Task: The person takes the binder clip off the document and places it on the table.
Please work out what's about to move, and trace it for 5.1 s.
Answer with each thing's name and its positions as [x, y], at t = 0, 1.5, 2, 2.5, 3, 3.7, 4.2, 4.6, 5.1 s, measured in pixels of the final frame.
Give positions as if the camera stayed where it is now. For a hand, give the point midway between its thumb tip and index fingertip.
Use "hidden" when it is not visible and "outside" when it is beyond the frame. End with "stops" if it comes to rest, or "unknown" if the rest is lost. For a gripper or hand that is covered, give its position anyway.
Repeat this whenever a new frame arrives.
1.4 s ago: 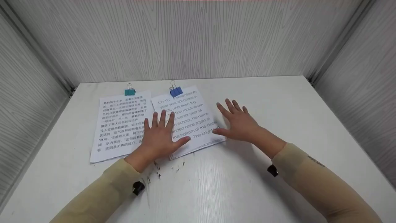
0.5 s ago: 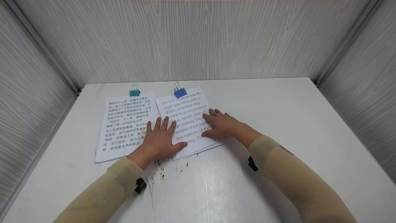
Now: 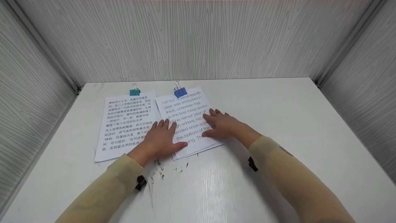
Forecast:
stack of papers with English text: [192, 121] [204, 128] [209, 134] [213, 140] [218, 146] [221, 155] stops
blue binder clip: [181, 92] [200, 97] [205, 101] [210, 106] [214, 110] [217, 116] stops
left hand: [178, 129] [189, 136] [193, 141] [197, 148] [201, 154] [203, 163] [195, 121] [195, 114] [197, 116]

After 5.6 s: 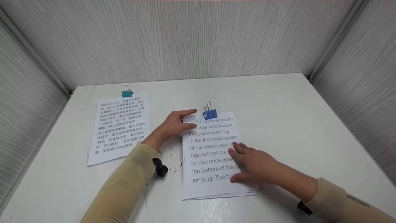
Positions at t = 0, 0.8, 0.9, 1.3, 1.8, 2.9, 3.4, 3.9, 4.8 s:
blue binder clip: [210, 115] [211, 113] [210, 113] [212, 112] [215, 111] [219, 111] [220, 111] [222, 102] [282, 107]

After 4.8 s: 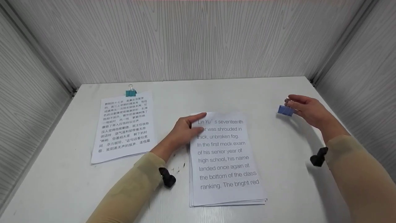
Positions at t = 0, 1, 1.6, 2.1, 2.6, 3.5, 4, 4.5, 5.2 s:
stack of papers with English text: [224, 155] [225, 156] [225, 159] [225, 159] [224, 159] [245, 142] [258, 140] stops
left hand: [203, 117] [203, 118] [200, 116] [207, 147] [211, 172] [232, 153] [244, 150] [241, 150] [173, 132]
right hand: [285, 97] [290, 99] [268, 110] [240, 148] [237, 172] [259, 154] [270, 152] [271, 149] [229, 125]

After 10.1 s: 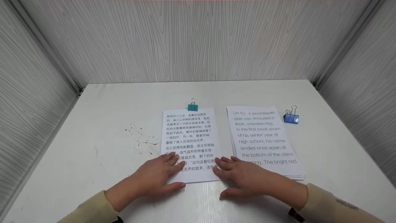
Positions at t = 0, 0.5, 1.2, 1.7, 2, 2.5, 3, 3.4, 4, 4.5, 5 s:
right hand: [213, 179] [215, 183] [217, 176] [214, 122] [212, 104] [210, 104] [208, 112] [208, 114] [206, 110] stops

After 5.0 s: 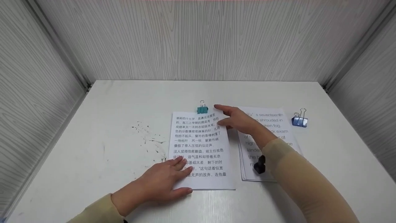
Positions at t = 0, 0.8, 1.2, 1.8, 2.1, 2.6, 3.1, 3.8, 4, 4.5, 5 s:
stack of papers with Chinese text: [200, 147] [199, 149] [200, 154] [199, 162] stops
teal binder clip: [202, 110] [202, 105] [199, 107] [196, 112] [195, 113] [196, 114] [196, 114] [198, 114] [198, 113] [180, 109] [151, 119]
left hand: [189, 175] [186, 141] [181, 106] [191, 94] [194, 96] [197, 100] [197, 103] [199, 103] [199, 102] [180, 98] [151, 107]
right hand: [213, 111] [214, 110] [215, 114] [213, 119] [214, 120] stops

